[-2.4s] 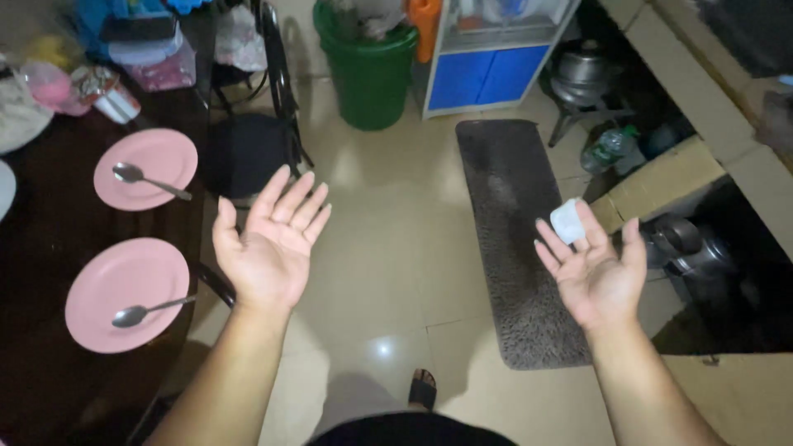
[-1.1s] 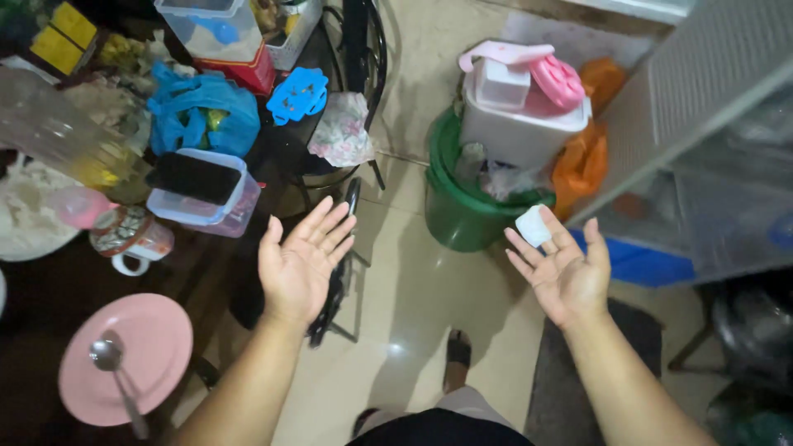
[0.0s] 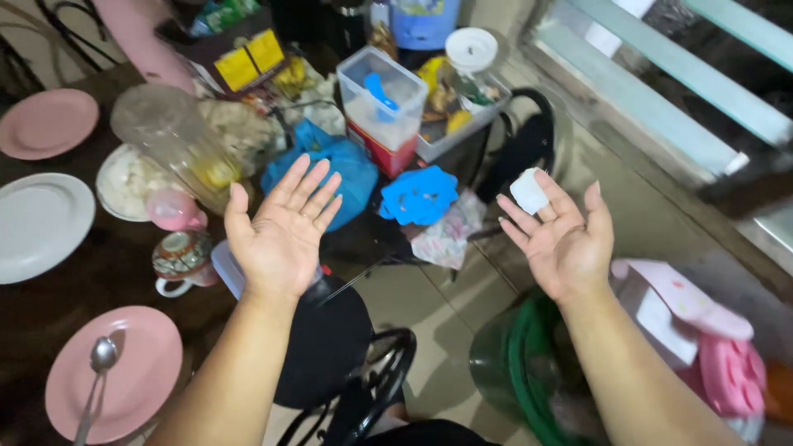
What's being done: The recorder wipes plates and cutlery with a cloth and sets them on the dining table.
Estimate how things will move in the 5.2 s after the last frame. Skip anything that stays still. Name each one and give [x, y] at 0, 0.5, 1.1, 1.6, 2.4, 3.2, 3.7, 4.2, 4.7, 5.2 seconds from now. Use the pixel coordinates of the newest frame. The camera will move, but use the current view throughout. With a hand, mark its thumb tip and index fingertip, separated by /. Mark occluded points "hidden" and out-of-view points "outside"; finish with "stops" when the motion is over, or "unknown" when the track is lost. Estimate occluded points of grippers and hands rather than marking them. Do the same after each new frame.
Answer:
small white cloth: [529, 192] [433, 69] [402, 35] [366, 58] [457, 136] [464, 156] [474, 99] [445, 61] [414, 56] [401, 55]
blue rectangular container lid: [418, 196] [418, 196] [418, 196] [418, 196] [420, 181] [430, 185] [440, 140] [397, 75] [384, 73] [382, 78]
left hand: [232, 187]/[310, 159] [192, 112]/[257, 91] [258, 58]/[281, 63] [373, 159]/[369, 162] [397, 188]/[384, 182] [401, 196]/[394, 204] [409, 149]/[406, 152] [379, 103]/[377, 104] [386, 96]/[381, 105] [378, 99]/[373, 117]
right hand: [598, 186]/[532, 173] [472, 44]/[431, 54] [413, 18]/[398, 26] [371, 55]/[359, 56] [455, 136]/[450, 131] [463, 152]/[458, 153] [474, 96]/[468, 97] [448, 55]/[444, 53] [411, 54]/[408, 57] [399, 54]/[396, 56]

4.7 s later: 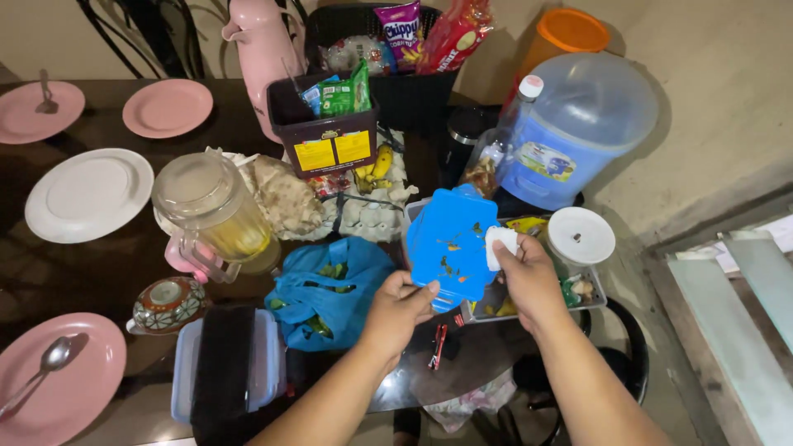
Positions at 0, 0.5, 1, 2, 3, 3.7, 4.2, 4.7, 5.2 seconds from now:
small white cloth: [499, 245] [489, 226] [488, 224] [490, 226] [490, 214] [488, 212] [511, 224] [498, 237] [517, 223]
left hand: [434, 284]/[428, 284] [428, 274]/[415, 285] [438, 260]/[412, 234] [438, 261]/[408, 237] [444, 263]/[408, 230] [446, 263]/[414, 233] [430, 216]/[410, 196] [430, 207]/[419, 192] [434, 199]/[423, 184]
right hand: [495, 243]/[493, 239] [487, 226]/[485, 223] [486, 224]/[483, 221] [488, 226]/[493, 222] [487, 215]/[494, 209] [488, 214]/[496, 206] [511, 225]/[516, 217] [499, 238]/[506, 231] [517, 225]/[525, 217]

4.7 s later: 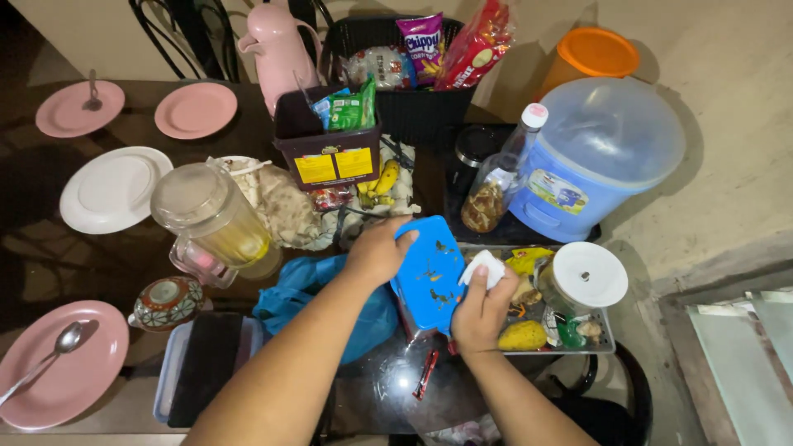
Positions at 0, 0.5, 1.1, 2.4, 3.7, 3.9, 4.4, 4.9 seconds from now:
small white cloth: [483, 269] [502, 257] [676, 213] [734, 78] [641, 103] [660, 119] [649, 131] [723, 120]
blue rectangular container lid: [430, 274] [430, 273] [435, 251] stops
translucent cutlery holder lid: [610, 129] [610, 129] [610, 129] [678, 37] [702, 31] stops
left hand: [414, 231]/[407, 213] [419, 223]/[412, 205] [576, 189]/[568, 178] [580, 148]/[589, 130] [575, 114]/[572, 115] [579, 116]/[578, 118] [575, 120]/[574, 124] [588, 116]/[590, 124]
right hand: [482, 270]/[493, 263] [501, 259]/[512, 250] [687, 208]/[680, 204] [734, 71]/[733, 70] [634, 106]/[630, 88] [662, 98]/[640, 100] [649, 132]/[664, 128] [700, 118]/[700, 113]

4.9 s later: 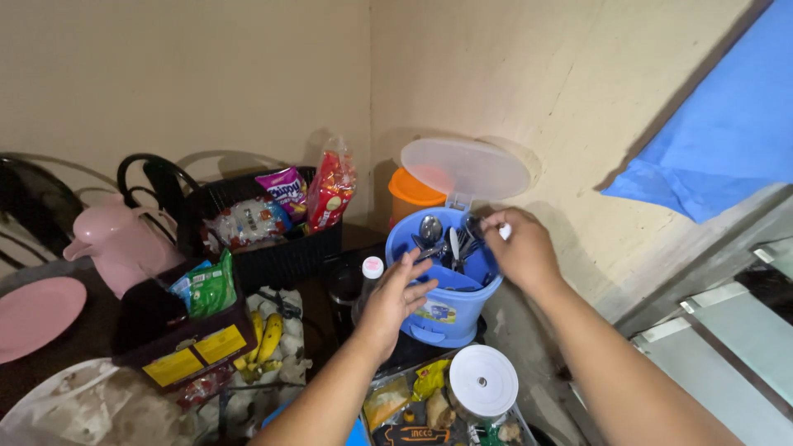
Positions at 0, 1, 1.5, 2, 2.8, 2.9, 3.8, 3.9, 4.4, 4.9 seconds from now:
small white cloth: [503, 230] [381, 364] outside hidden hidden hidden hidden hidden hidden hidden
metal spoon: [473, 228] [323, 362] outside hidden hidden hidden hidden hidden hidden hidden
left hand: [401, 257]/[415, 250] [308, 397]/[311, 391] outside unknown
right hand: [488, 232]/[488, 227] [371, 364]/[362, 334] outside unknown

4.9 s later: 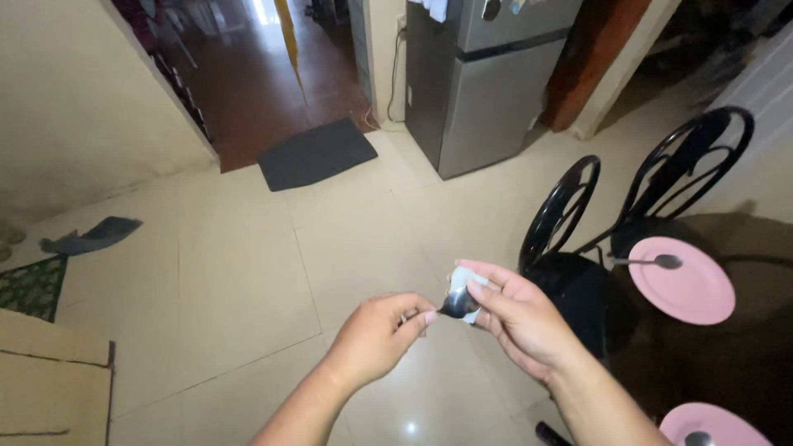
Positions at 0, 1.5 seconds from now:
small white cloth: [467, 290] [417, 87]
metal spoon: [455, 304] [418, 74]
left hand: [428, 314]/[428, 313] [401, 77]/[400, 83]
right hand: [477, 274]/[457, 262] [424, 74]/[420, 75]

